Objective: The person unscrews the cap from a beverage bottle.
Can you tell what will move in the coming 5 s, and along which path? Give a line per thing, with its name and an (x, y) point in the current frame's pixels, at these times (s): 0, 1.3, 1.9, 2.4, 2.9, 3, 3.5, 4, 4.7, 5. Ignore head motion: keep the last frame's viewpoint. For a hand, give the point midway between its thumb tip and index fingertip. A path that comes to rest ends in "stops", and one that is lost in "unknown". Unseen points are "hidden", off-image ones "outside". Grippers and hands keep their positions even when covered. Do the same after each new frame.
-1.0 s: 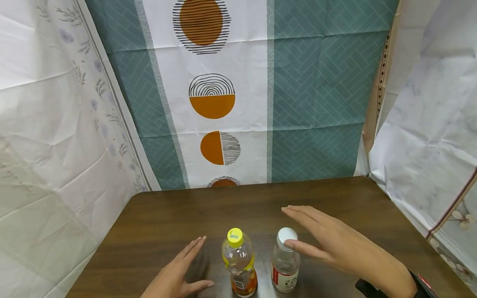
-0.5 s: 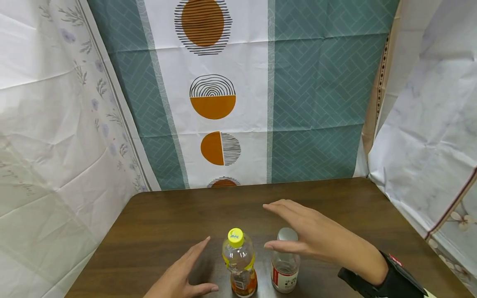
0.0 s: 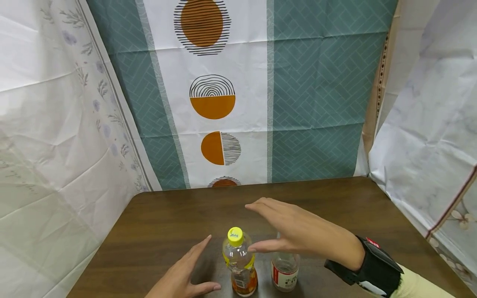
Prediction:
clear plastic bottle with yellow label: (241, 264) (241, 264) (241, 264) (241, 264) (236, 266) (236, 266) stops
yellow bottle cap: (236, 235) (236, 235) (236, 235) (238, 241) (237, 234) (238, 233) (239, 231) (241, 227) (255, 233) (256, 235)
left hand: (213, 259) (221, 256) (224, 259) (227, 261) (234, 263) (235, 262) (238, 262) (235, 261) (235, 270) (237, 273)
right hand: (247, 230) (236, 243) (235, 247) (236, 250) (234, 243) (234, 242) (235, 239) (237, 236) (252, 240) (252, 243)

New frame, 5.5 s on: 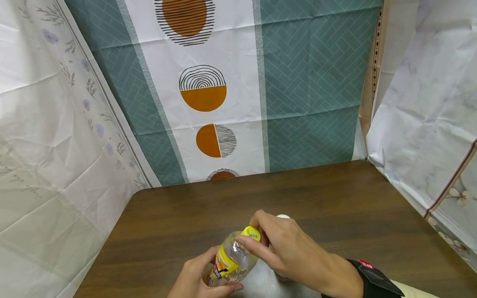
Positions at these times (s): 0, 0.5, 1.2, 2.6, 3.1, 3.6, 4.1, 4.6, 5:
clear plastic bottle with yellow label: (232, 262) (233, 266) (234, 275) (236, 254) (235, 253) (236, 251) (237, 253) stops
yellow bottle cap: (251, 234) (253, 239) (251, 248) (258, 225) stops
left hand: (235, 271) (235, 274) (234, 283) (238, 263) (236, 262) (237, 261) (238, 263) stops
right hand: (245, 243) (246, 247) (245, 258) (250, 230) (254, 231) (254, 231) (254, 232) (255, 233) (255, 236)

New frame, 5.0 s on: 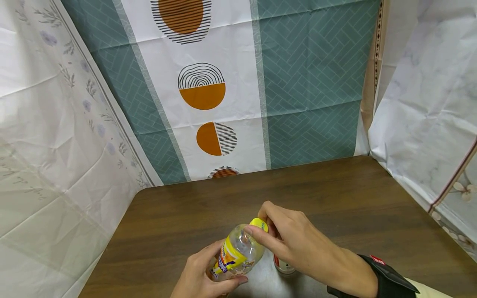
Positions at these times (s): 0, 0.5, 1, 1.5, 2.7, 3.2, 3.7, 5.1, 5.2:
clear plastic bottle with yellow label: (236, 254) (237, 255) (237, 259) (238, 262) (240, 270) (240, 267) (240, 264) (241, 253) (241, 253)
yellow bottle cap: (259, 225) (259, 227) (257, 229) (257, 233) (259, 241) (259, 238) (260, 236) (266, 226) (267, 226)
left hand: (239, 264) (239, 265) (239, 268) (239, 272) (239, 276) (241, 277) (244, 276) (242, 264) (242, 264)
right hand: (253, 234) (253, 236) (251, 238) (251, 240) (254, 250) (252, 247) (253, 244) (260, 233) (261, 232)

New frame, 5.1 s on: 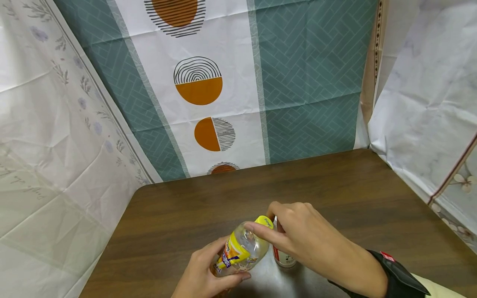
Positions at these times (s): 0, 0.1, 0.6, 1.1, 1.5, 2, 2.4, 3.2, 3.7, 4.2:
clear plastic bottle with yellow label: (240, 250) (240, 250) (241, 249) (241, 251) (241, 252) (241, 255) (242, 258) (243, 263) (242, 261) (240, 256)
yellow bottle cap: (265, 223) (265, 223) (266, 221) (264, 223) (264, 225) (263, 230) (263, 234) (262, 240) (262, 238) (261, 232)
left hand: (242, 261) (242, 260) (242, 261) (242, 261) (243, 264) (244, 266) (245, 269) (246, 273) (246, 272) (245, 266)
right hand: (259, 230) (259, 230) (260, 229) (260, 230) (259, 234) (262, 239) (261, 243) (260, 249) (257, 248) (253, 241)

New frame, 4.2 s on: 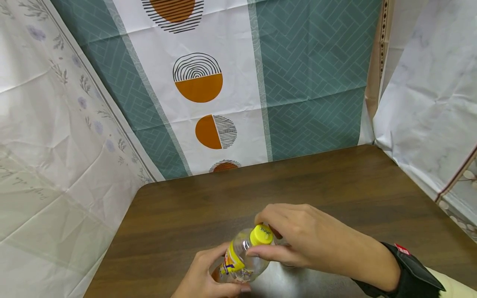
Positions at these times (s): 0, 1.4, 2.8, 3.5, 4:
yellow bottle cap: (262, 235) (272, 224) (269, 226) (266, 231) (263, 239)
right hand: (254, 244) (266, 228) (263, 235) (263, 240) (260, 248)

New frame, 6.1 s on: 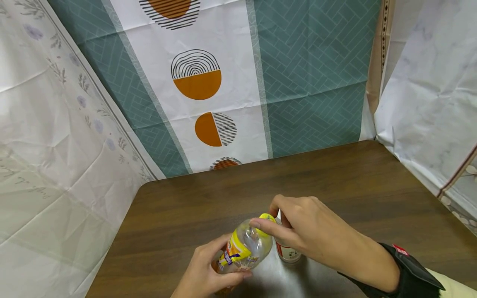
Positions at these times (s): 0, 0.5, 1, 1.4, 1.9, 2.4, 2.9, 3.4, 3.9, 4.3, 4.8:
clear plastic bottle with yellow label: (243, 248) (241, 245) (242, 244) (243, 246) (243, 247) (244, 252) (246, 259) (247, 267) (247, 265) (244, 261) (244, 249)
yellow bottle cap: (267, 222) (268, 220) (270, 219) (270, 220) (268, 223) (267, 228) (268, 236) (267, 244) (267, 242) (265, 238) (266, 227)
left hand: (244, 259) (242, 253) (243, 251) (244, 253) (243, 258) (247, 263) (250, 270) (247, 275) (247, 273) (248, 271) (245, 259)
right hand: (263, 228) (263, 229) (265, 225) (265, 228) (262, 233) (264, 237) (266, 246) (261, 253) (261, 251) (256, 243) (265, 224)

